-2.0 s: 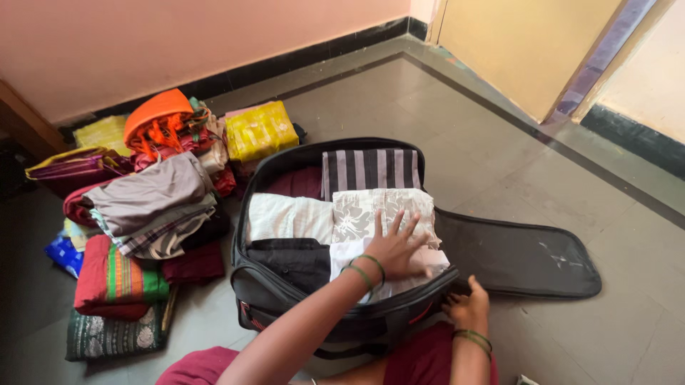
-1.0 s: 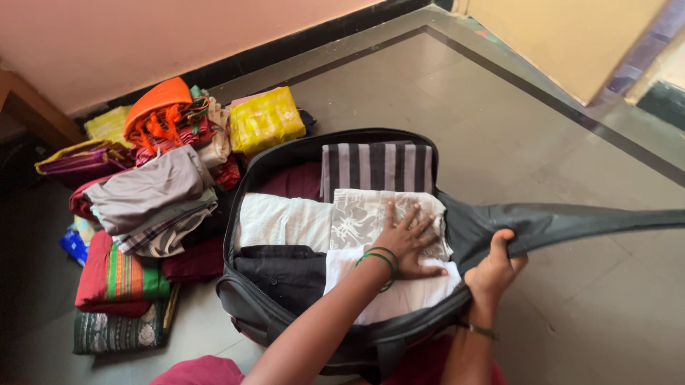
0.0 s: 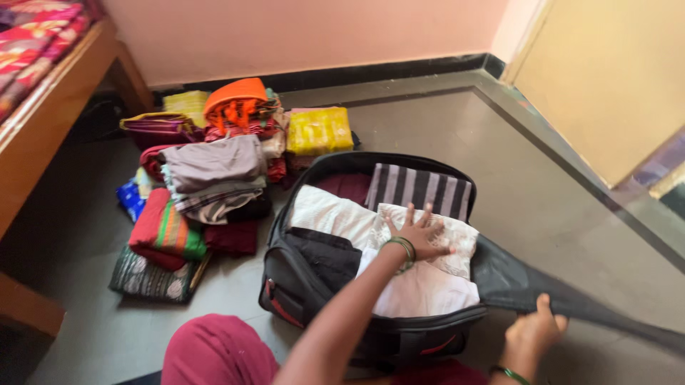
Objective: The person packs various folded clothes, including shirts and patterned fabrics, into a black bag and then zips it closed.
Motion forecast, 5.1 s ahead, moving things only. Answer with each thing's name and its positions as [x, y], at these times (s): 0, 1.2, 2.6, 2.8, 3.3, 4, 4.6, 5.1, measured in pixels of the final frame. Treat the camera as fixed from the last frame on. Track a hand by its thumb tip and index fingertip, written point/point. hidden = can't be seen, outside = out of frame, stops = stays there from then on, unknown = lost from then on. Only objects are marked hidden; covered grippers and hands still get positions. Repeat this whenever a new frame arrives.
mauve-grey garment: [214, 164] [214, 164] [219, 152] [217, 126] [352, 143] [353, 195] [405, 179] [328, 179]
left hand: [450, 253]/[439, 225] [258, 221]/[265, 220] [255, 218]/[263, 216] [256, 219]/[263, 216] [261, 219]/[268, 216] [267, 223]/[274, 220] stops
right hand: [547, 294]/[552, 298] [211, 185]/[196, 156] [223, 143]/[216, 140] [221, 106]/[220, 104] [352, 97]/[353, 110] [327, 210]/[346, 174] [401, 168]/[404, 157] [307, 198]/[302, 173]

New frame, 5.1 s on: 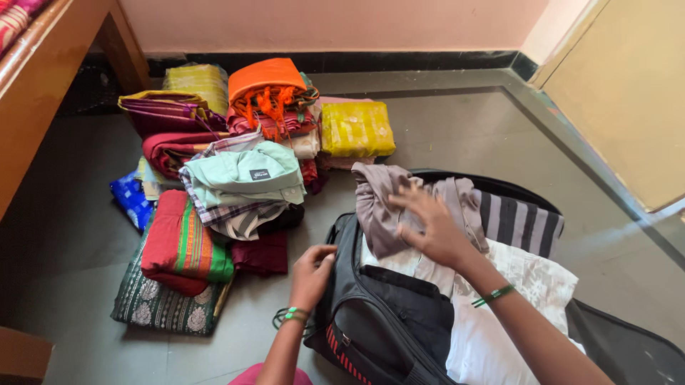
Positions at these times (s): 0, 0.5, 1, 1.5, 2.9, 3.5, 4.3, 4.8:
mauve-grey garment: [415, 209] [424, 209] [435, 212] [418, 206] stops
mint green shirt: [246, 174] [246, 174] [246, 174] [246, 174] [246, 174] [232, 170] [268, 156] [435, 249]
left hand: [330, 255]/[333, 248] [363, 189]/[362, 186] [383, 196]/[390, 193] [413, 229]/[391, 193] [370, 234]/[375, 227] [287, 243]/[287, 236] [286, 239]/[278, 231] [298, 242]/[300, 235]
right hand: [398, 235]/[390, 201] [377, 224]/[377, 190] [367, 222]/[367, 210] [414, 220]/[429, 193] [443, 208]/[440, 192] [249, 212]/[236, 158] [271, 147]/[253, 117] [430, 222]/[413, 222]

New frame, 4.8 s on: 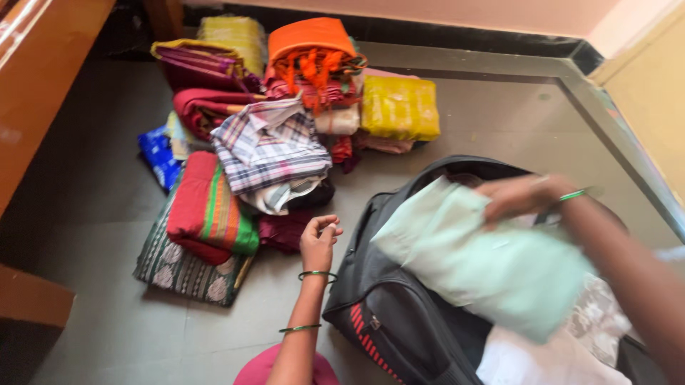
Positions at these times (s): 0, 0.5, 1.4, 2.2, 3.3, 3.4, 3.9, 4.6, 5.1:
mint green shirt: [482, 257] [468, 253] [454, 247] [447, 258] [458, 257] [452, 254] [449, 247] [474, 234] [474, 234]
left hand: [332, 225]/[334, 218] [396, 242]/[386, 232] [385, 229]/[383, 228] [460, 305]/[452, 219] [458, 293]/[449, 213] [468, 284]/[452, 216] [441, 357]/[408, 334] [341, 282]/[356, 271] [302, 241]/[303, 229]
right hand: [487, 229]/[464, 224] [461, 220]/[454, 178] [402, 259]/[392, 237] [469, 257]/[480, 237] [455, 275]/[473, 234] [456, 274]/[472, 233] [448, 243]/[454, 209] [432, 221]/[433, 201] [281, 184]/[278, 168]

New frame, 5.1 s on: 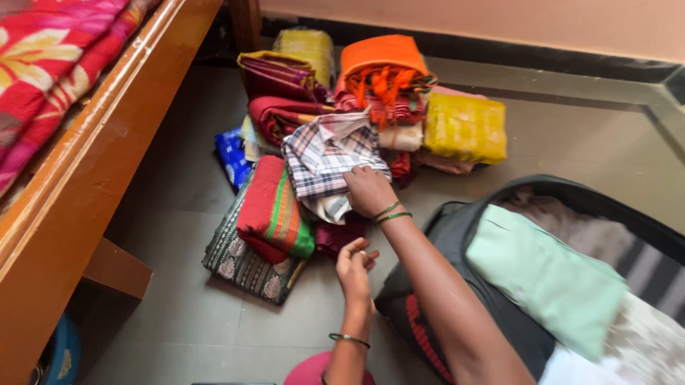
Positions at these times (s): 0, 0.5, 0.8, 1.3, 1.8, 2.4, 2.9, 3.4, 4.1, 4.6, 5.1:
black duffel bag with flap: [535, 294] [535, 294] [535, 294] [535, 294] [535, 294] [535, 294] [535, 294] [535, 294] [543, 337] [531, 336] [532, 333]
plaid shirt: [334, 158] [323, 132] [345, 111] [306, 251] [349, 271] [568, 309] [556, 317] [560, 325] [518, 335] [504, 332] [495, 334]
left hand: [361, 255]/[364, 243] [359, 251]/[359, 238] [347, 248]/[349, 231] [316, 264]/[322, 235] [354, 266]/[357, 243] [466, 276]/[460, 249] [469, 313]/[479, 281] [506, 310]/[489, 309] [488, 351]/[468, 361] [486, 344]/[468, 353] [476, 327]/[462, 337]
right hand: [349, 197]/[348, 180] [346, 149]/[343, 133] [387, 104]/[369, 70] [385, 292]/[366, 277] [379, 266]/[365, 240] outside [503, 368]/[536, 295] [543, 355]/[549, 295] outside/[469, 365] outside/[465, 372] [458, 360]/[438, 343]

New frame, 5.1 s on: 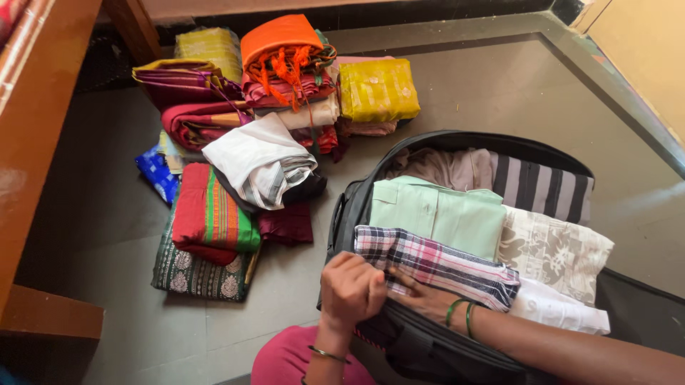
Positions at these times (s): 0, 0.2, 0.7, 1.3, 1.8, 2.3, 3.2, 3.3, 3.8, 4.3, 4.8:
black duffel bag with flap: [460, 257] [464, 261] [450, 247] stops
plaid shirt: [437, 267] [427, 262] [431, 272] [434, 282] [431, 255] stops
black button shirt: [303, 189] [303, 189] [303, 189] [303, 189] [303, 189] [303, 189] [253, 178] [255, 174] [307, 187] [495, 162] [449, 182]
white cloth with grey border: [260, 160] [260, 160] [260, 160] [260, 160] [260, 160] [260, 160] [267, 144] [269, 140] [224, 166] [265, 173] [265, 173]
left hand: [380, 270]/[374, 282] [374, 241]/[369, 262] [373, 229]/[371, 231] [424, 304]/[430, 217] [292, 210]/[292, 203] [193, 242]/[198, 232] [235, 220]/[226, 211] [237, 218]/[228, 210] [244, 218]/[225, 186] [418, 262]/[425, 239] [394, 238]/[400, 221]
right hand: [409, 302]/[388, 292] [400, 306]/[377, 300] [457, 335]/[454, 341] [471, 340]/[467, 268] [431, 263]/[428, 227] [205, 216]/[200, 201] [258, 165]/[244, 148] [267, 166]/[253, 148] [285, 155]/[269, 143] [487, 131]/[463, 119] [431, 146]/[425, 141]

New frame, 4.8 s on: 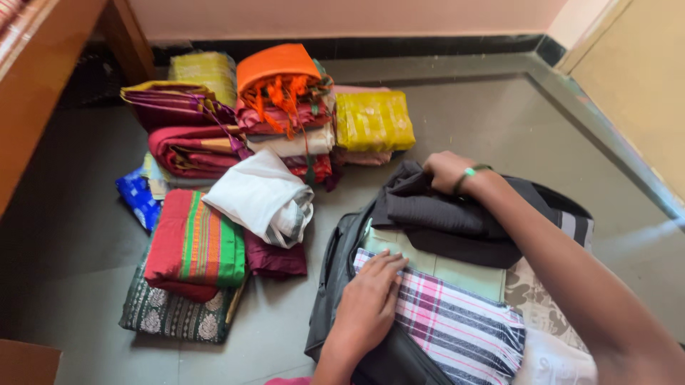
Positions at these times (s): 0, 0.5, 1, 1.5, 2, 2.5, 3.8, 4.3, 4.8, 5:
maroon folded cloth: [275, 258] [275, 258] [275, 258] [275, 258] [275, 258] [275, 258] [275, 258] [275, 258] [277, 254] [276, 242]
left hand: [397, 280]/[403, 262] [377, 220]/[373, 200] [367, 210]/[372, 197] [433, 220]/[429, 193] [449, 243]/[414, 195] [452, 237]/[414, 210] [438, 222]/[427, 190] [341, 213]/[348, 208] [269, 241]/[254, 248] [262, 230]/[252, 236]
right hand: [433, 183]/[427, 178] [417, 245]/[400, 206] [407, 239]/[403, 214] [457, 236]/[460, 209] [459, 250]/[470, 217] [464, 269]/[484, 225] [444, 232]/[452, 201] [449, 243]/[460, 217] [380, 274]/[396, 232] [379, 274]/[394, 233]

